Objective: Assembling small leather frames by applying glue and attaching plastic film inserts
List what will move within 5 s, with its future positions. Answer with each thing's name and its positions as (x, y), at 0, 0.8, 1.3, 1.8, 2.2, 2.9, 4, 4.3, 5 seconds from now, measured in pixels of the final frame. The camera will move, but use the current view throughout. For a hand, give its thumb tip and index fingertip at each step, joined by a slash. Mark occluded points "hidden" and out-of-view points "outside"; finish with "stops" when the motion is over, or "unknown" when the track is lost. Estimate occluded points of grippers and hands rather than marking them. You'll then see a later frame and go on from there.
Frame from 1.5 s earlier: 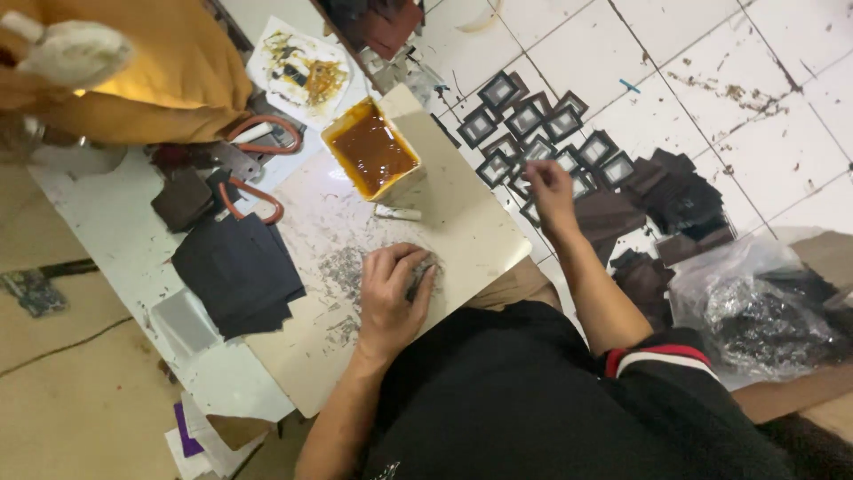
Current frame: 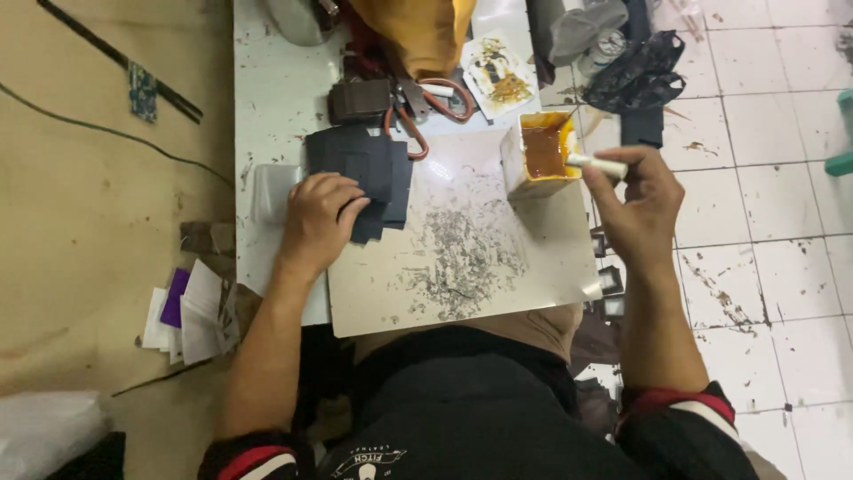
white glue applicator stick: (596, 164) (547, 132) (566, 143) (622, 156) (475, 215) (434, 230) (458, 273) (476, 240) (491, 226)
black leather frame with rectangular cutout: hidden (358, 178) (359, 180) (403, 211) (449, 258) (447, 261) (449, 251) (466, 254) (462, 251)
left hand: (368, 201)/(361, 199) (362, 206)/(361, 196) (365, 215)/(361, 196) (392, 192)/(391, 182) (427, 216)/(429, 200) (408, 247)/(411, 234) (412, 249)/(412, 241) (430, 247)/(445, 224) (427, 278)/(418, 225)
right hand: (585, 165)/(602, 153) (549, 130)/(548, 114) (565, 130)/(562, 118) (634, 144)/(626, 117) (480, 207)/(473, 192) (432, 225)/(427, 214) (454, 271)/(446, 260) (468, 243)/(463, 232) (496, 220)/(493, 206)

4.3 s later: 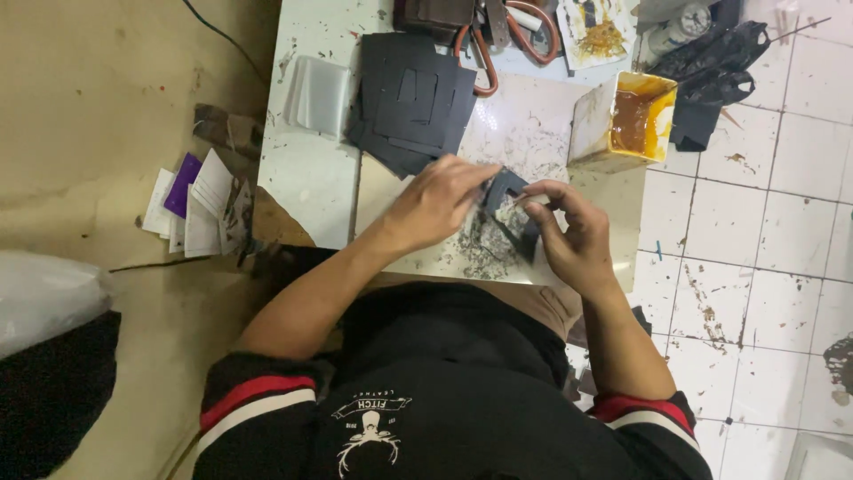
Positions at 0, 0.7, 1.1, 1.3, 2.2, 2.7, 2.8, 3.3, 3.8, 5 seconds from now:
white glue applicator stick: (529, 201) (550, 189) (544, 187) (540, 187) (466, 194) (467, 193) (469, 190) (464, 195) (460, 200) (464, 234)
black leather frame with rectangular cutout: (510, 213) (507, 210) (508, 208) (503, 210) (470, 223) (472, 222) (473, 221) (471, 220) (470, 221) (480, 221)
left hand: (475, 196)/(498, 175) (461, 228)/(467, 170) (481, 220)/(481, 189) (473, 224)/(476, 190) (439, 204)/(440, 189) (438, 205)/(441, 193) stops
right hand: (524, 203)/(522, 189) (561, 184)/(561, 168) (557, 181)/(556, 165) (551, 179)/(550, 166) (471, 190)/(468, 179) (472, 189)/(470, 179) (475, 187)/(472, 175) (468, 191)/(467, 182) (463, 198)/(465, 192) (467, 237)/(465, 226)

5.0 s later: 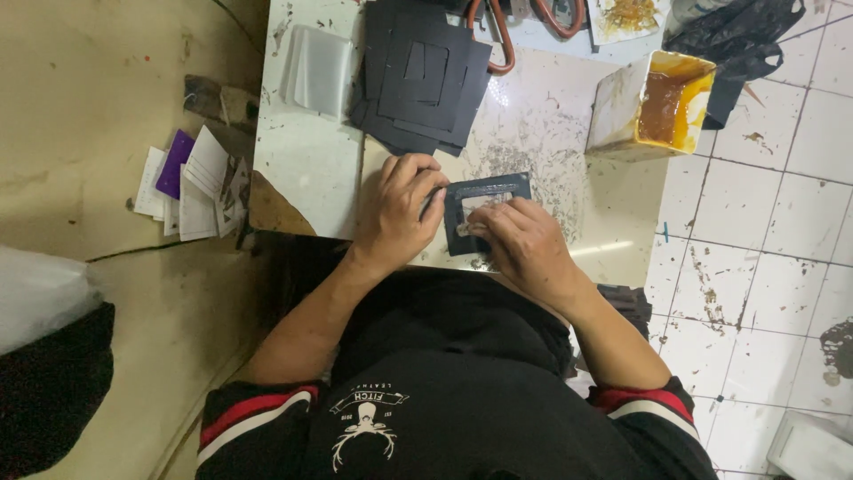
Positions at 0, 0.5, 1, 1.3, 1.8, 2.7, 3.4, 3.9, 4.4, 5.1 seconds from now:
white glue applicator stick: (472, 227) (471, 234) (470, 237) (473, 239) (537, 196) (573, 184) (717, 105) (675, 100) (684, 144) (515, 161)
black leather frame with rectangular cutout: (489, 212) (489, 212) (489, 212) (489, 212) (489, 212) (498, 234) (517, 199) (509, 203) stops
left hand: (441, 191)/(443, 185) (441, 192)/(444, 187) (441, 193)/(443, 187) (439, 194)/(442, 189) (435, 190)/(442, 186) (464, 204)/(469, 202) (516, 151)/(544, 138) (484, 214)/(493, 156) (481, 199)/(490, 151) (479, 204)/(482, 158)
right hand: (475, 230)/(473, 219) (472, 232)/(470, 226) (468, 233)/(467, 227) (476, 236)/(476, 234) (546, 191)/(546, 182) (585, 189)/(585, 176) (732, 94)/(729, 77) (673, 88)/(681, 73) (694, 126)/(683, 115) (526, 152)/(521, 141)

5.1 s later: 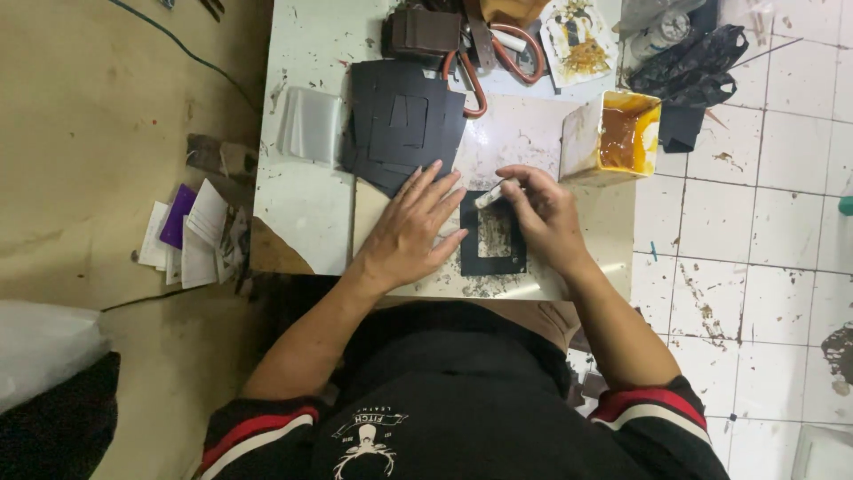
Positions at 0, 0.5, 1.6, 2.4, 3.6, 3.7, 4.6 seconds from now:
white glue applicator stick: (494, 193) (489, 197) (498, 246) (483, 244) (487, 240) (487, 240) (472, 253)
black leather frame with rectangular cutout: (493, 232) (493, 232) (491, 247) (486, 253) stops
left hand: (465, 235)/(464, 192) (461, 234)/(464, 192) (468, 228)/(490, 203) (437, 251)/(436, 239) (437, 248)/(434, 245) stops
right hand: (503, 185)/(498, 176) (494, 188)/(491, 180) (499, 242)/(493, 234) (479, 242)/(479, 241) (481, 238)/(477, 231) (480, 238)/(478, 232) (480, 247)/(476, 238)

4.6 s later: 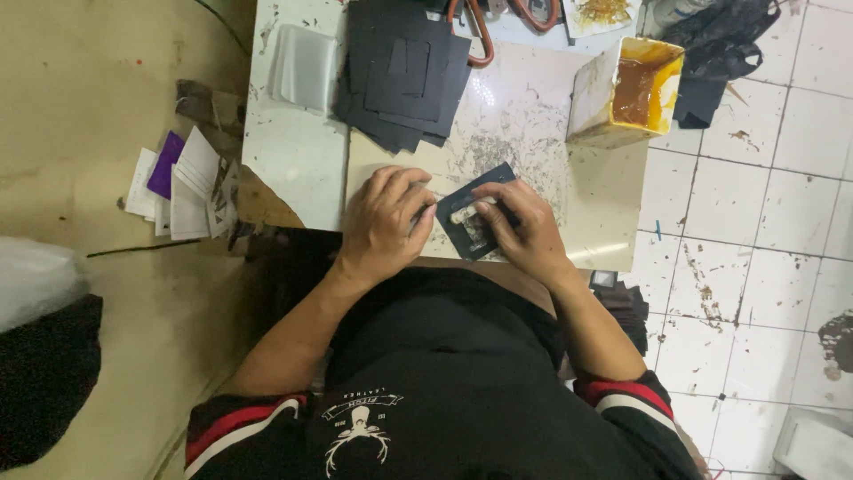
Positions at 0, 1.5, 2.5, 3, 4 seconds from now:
white glue applicator stick: (469, 211) (471, 195) (584, 175) (567, 160) (565, 155)
left hand: (431, 206)/(429, 204) (440, 197)/(437, 184) (442, 194)/(442, 184) (380, 154)/(392, 138) (410, 149)/(412, 150)
right hand: (478, 205)/(475, 195) (475, 190)/(474, 182) (606, 180)/(607, 170) (581, 180)/(575, 167) (529, 202)/(563, 167)

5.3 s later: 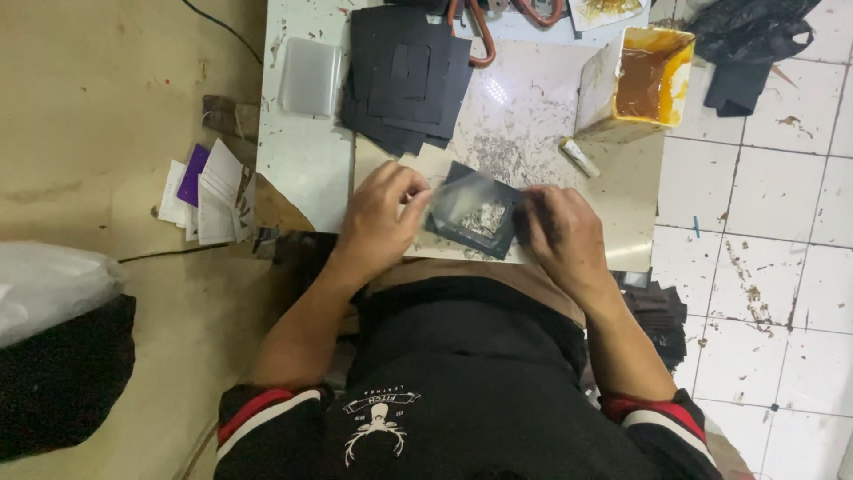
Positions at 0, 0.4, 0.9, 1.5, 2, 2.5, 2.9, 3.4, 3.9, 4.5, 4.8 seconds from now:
clear plastic film insert: (461, 203) (443, 170) (520, 216) (530, 210) (486, 239) (474, 204) (471, 200) stops
left hand: (431, 194)/(425, 191) (407, 193)/(405, 193) (482, 251)/(487, 238) (450, 212)/(447, 174) (454, 246)/(457, 251) (444, 213)/(441, 219) (441, 207)/(436, 215) (442, 206)/(435, 218) (440, 205)/(430, 217) (434, 205)/(419, 214) (441, 208)/(447, 186)
right hand: (528, 207)/(525, 194) (524, 186)/(524, 182) (531, 191)/(522, 196) (545, 182)/(537, 185) (500, 217)/(494, 219) (503, 191)/(510, 206) (499, 190)/(511, 204) (499, 189)/(511, 204) (495, 188)/(511, 202) (506, 189)/(518, 189) (504, 193)/(505, 177)

